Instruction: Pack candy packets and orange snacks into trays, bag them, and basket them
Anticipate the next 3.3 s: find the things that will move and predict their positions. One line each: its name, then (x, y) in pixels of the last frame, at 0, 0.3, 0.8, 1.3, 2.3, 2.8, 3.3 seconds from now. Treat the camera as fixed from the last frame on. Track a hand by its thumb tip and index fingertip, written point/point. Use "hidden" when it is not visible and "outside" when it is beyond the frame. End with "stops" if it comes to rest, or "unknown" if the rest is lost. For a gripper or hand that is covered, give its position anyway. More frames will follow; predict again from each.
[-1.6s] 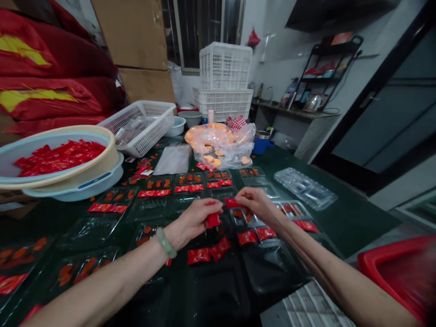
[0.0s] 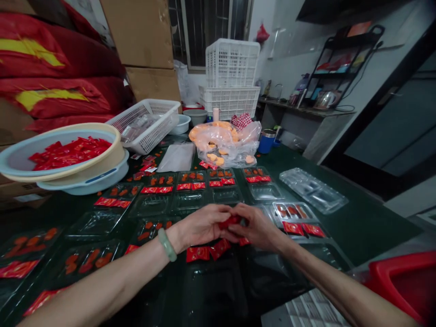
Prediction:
red candy packet: (235, 220) (244, 224) (276, 195) (302, 172) (59, 185) hidden hidden
left hand: (236, 218)/(242, 214) (237, 191)/(240, 195) (242, 194)/(235, 182) (264, 185)/(261, 177) (51, 192)/(47, 197) outside (137, 175)/(142, 175)
right hand: (228, 229)/(224, 223) (247, 229)/(256, 232) (260, 181)/(260, 181) (298, 173)/(307, 176) unknown

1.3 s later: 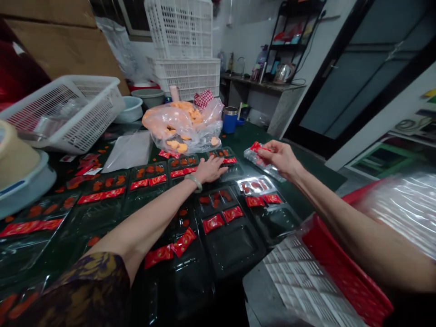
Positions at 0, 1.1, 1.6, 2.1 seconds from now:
red candy packet: (256, 147) outside hidden hidden
left hand: (227, 167)/(224, 159) outside outside (46, 185)/(59, 184)

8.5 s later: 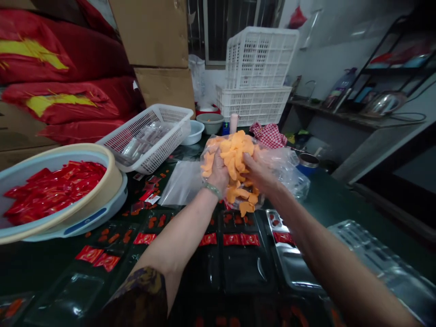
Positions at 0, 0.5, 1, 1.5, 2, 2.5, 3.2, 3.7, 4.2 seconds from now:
bunch of orange snacks: (232, 153) (209, 176) (162, 226) hidden hidden hidden hidden hidden outside
orange snack piece: hidden hidden hidden outside (36, 276) hidden hidden hidden (93, 279)
right hand: (246, 158)/(242, 152) (248, 181)/(249, 178) (153, 253)/(180, 222) unknown

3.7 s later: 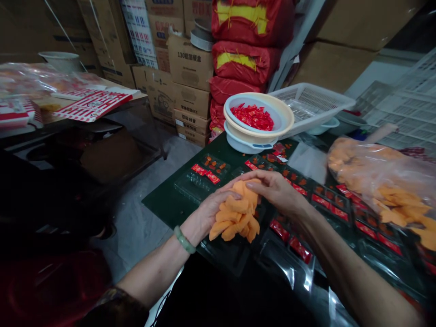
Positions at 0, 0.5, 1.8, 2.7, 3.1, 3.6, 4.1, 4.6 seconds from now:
bunch of orange snacks: (236, 213) (212, 199) (158, 190) (165, 194) (148, 197) (174, 190) (211, 187) (187, 191)
orange snack piece: hidden (277, 173) hidden (252, 183) stops
orange snack piece: hidden hidden (233, 184) (201, 181) (191, 180) stops
orange snack piece: hidden hidden hidden (183, 184) (204, 187) hidden hidden hidden
left hand: (241, 199)/(247, 178) (212, 183)/(218, 177) (148, 172)/(163, 164) (157, 179)/(165, 173) (137, 179)/(152, 171) (162, 176)/(172, 173) (199, 171)/(212, 167) (176, 178)/(190, 173)
right hand: (243, 184)/(241, 183) (285, 174)/(284, 169) (237, 178)/(237, 176) (180, 185)/(183, 182) (200, 180)/(201, 182) (183, 188)/(190, 187) (233, 175)/(240, 174) (208, 232)/(215, 239)

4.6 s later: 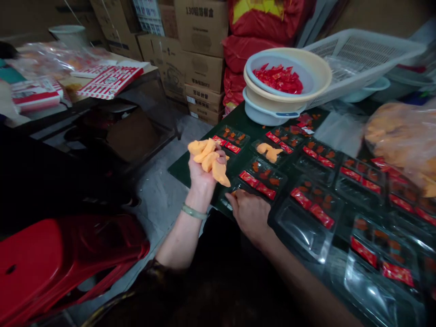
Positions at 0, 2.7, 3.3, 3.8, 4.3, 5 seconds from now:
bunch of orange snacks: (209, 158) (300, 222) (284, 208) (297, 220) (329, 235) (362, 244)
orange snack piece: hidden (328, 194) (302, 229) (306, 229) stops
orange snack piece: hidden hidden hidden (416, 268) (374, 281) (393, 296)
left hand: (198, 145)/(212, 139) (320, 217)/(309, 201) (302, 206)/(289, 188) (308, 206)/(309, 206) (339, 230)/(342, 215) (388, 260)/(372, 231)
right hand: (230, 195)/(236, 203) (340, 198)/(333, 203) (310, 221)/(315, 221) outside (381, 298)/(368, 284) outside

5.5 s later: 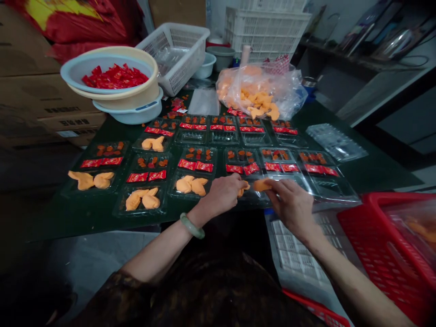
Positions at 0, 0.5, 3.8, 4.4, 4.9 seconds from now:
orange snack piece: (262, 185) (248, 184) hidden (259, 184) (259, 184)
bunch of orange snacks: hidden hidden (267, 74) (284, 105) (294, 114)
orange snack piece: hidden hidden hidden (388, 111) (305, 186)
left hand: (234, 192)/(249, 189) (244, 186)/(245, 181) (268, 66)/(269, 67) (277, 93)/(278, 88) (280, 106)/(289, 97)
right hand: (268, 188)/(265, 184) (248, 185)/(247, 187) (311, 120)/(317, 110) (384, 118)/(372, 117) (308, 169)/(304, 166)

